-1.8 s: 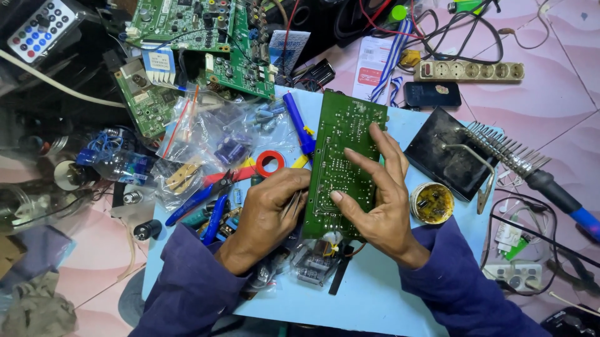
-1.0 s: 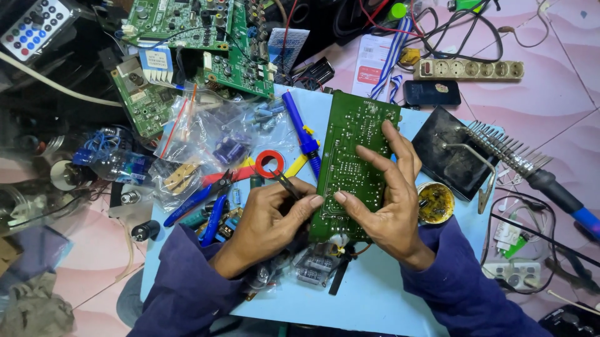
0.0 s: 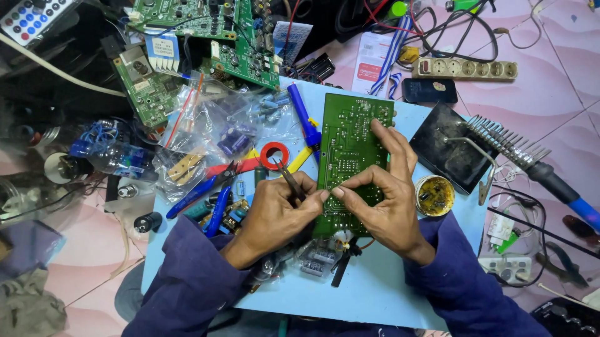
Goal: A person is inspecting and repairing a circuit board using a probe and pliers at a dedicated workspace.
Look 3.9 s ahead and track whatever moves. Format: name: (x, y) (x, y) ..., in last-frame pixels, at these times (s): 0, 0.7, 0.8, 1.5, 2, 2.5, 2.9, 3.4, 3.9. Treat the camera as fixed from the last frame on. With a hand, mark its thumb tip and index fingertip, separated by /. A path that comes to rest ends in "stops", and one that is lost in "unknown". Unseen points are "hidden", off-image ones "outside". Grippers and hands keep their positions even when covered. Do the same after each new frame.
green circuit board with speaker terminals: (353, 167) (347, 166) (348, 166) (348, 166) (357, 162) (349, 168) (349, 201) (358, 187) (352, 177)
metal tweezers: (291, 181) (289, 177) (288, 177) (289, 179) (282, 179) (275, 165) (283, 172) (222, 153) (258, 141)
left hand: (325, 192)/(310, 207) (323, 189)/(310, 204) (323, 189)/(310, 204) (323, 189)/(310, 204) (326, 190)/(315, 198) (313, 187)/(305, 195) (321, 205)/(306, 212) (259, 151)/(250, 134) (280, 169)/(266, 129)
right hand: (338, 189)/(346, 189) (335, 187)/(342, 186) (334, 187)/(342, 186) (339, 184)/(345, 183) (350, 183)/(353, 161) (335, 246)/(355, 160) (354, 269)/(336, 178) (330, 237)/(352, 144) (316, 227)/(348, 140)

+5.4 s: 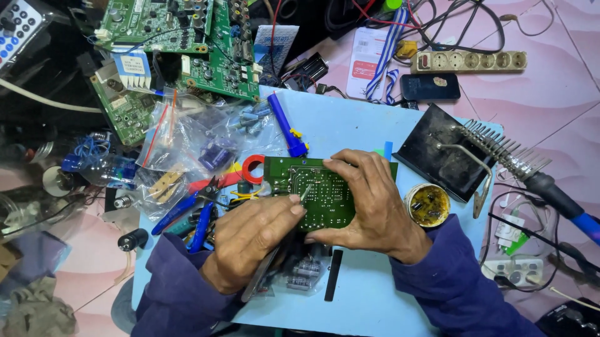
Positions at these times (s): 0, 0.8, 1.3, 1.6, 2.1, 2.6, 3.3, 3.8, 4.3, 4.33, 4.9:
metal tweezers: (277, 245) (278, 226) (281, 221) (277, 219) (274, 219) (275, 219) (281, 223) (283, 230) (281, 223) stops
left hand: (292, 228)/(299, 209) (302, 201)/(300, 198) (302, 198)/(300, 194) (296, 198)/(296, 194) (292, 195)/(295, 195) (293, 198)/(295, 197) (297, 199)/(300, 199) (302, 204)/(305, 199) (296, 198)/(301, 199) stops
right hand: (304, 242)/(328, 162) (306, 240)/(313, 165) (306, 240)/(314, 164) (306, 243)/(322, 153) (306, 243)/(320, 156) (306, 244)/(321, 156) (304, 240)/(316, 156) stops

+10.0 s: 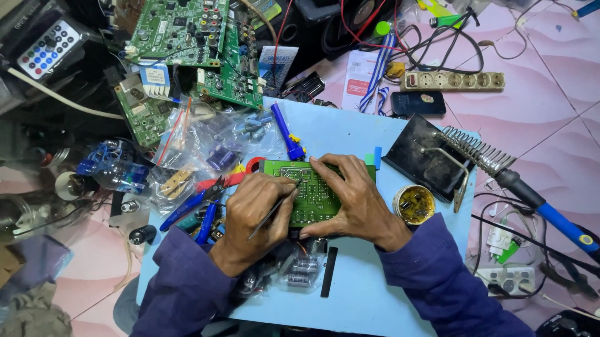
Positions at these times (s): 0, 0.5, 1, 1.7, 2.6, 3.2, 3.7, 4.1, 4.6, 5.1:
metal tweezers: (273, 209) (275, 209) (273, 209) (272, 209) (272, 209) (273, 209) (269, 241) (276, 237) (277, 230) (274, 229)
left hand: (295, 188)/(293, 194) (294, 187)/(293, 192) (295, 190)/(291, 195) (294, 188)/(291, 195) (294, 189)/(291, 196) (294, 190)/(293, 195) (302, 205)/(297, 207) (297, 204)/(297, 204) (296, 202)/(298, 201) (292, 197)/(292, 202)

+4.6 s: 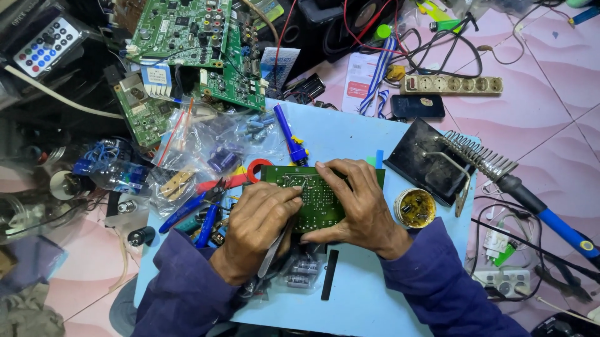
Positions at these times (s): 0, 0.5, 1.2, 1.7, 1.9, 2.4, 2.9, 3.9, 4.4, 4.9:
metal tweezers: (280, 234) (277, 233) (275, 233) (275, 230) (273, 229) (273, 229) (275, 224) (277, 221) stops
left hand: (300, 206)/(302, 204) (296, 200)/(296, 206) (299, 202)/(297, 207) (296, 200)/(296, 206) (296, 199)/(296, 205) stops

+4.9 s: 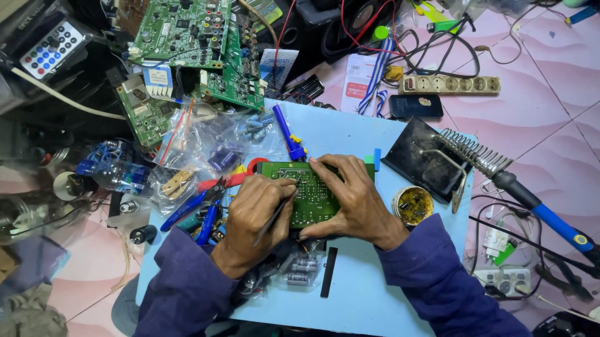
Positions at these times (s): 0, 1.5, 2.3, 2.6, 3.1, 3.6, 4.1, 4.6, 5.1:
green circuit board with speaker terminals: (315, 196) (324, 193) (361, 187) (355, 191) (323, 194) (320, 198) (324, 210) (322, 187) (326, 188)
metal tweezers: (276, 213) (176, 209) (193, 195) (195, 197) (246, 198) (231, 185) (238, 184) hidden hidden
left hand: (293, 191)/(291, 196) (203, 178)/(201, 174) (217, 167)/(214, 164) (217, 167)/(212, 162) (283, 188)/(290, 172) (263, 178)/(276, 197) (259, 188)/(260, 215) (259, 179)/(252, 190) (208, 207)/(202, 199)
right hand: (299, 235)/(311, 161) (327, 231)/(333, 158) (378, 145)/(322, 178) (384, 161)/(330, 167) (331, 192)/(337, 163) (343, 211)/(340, 163) (352, 213)/(342, 170) (352, 185)/(340, 154) (352, 175)/(340, 151)

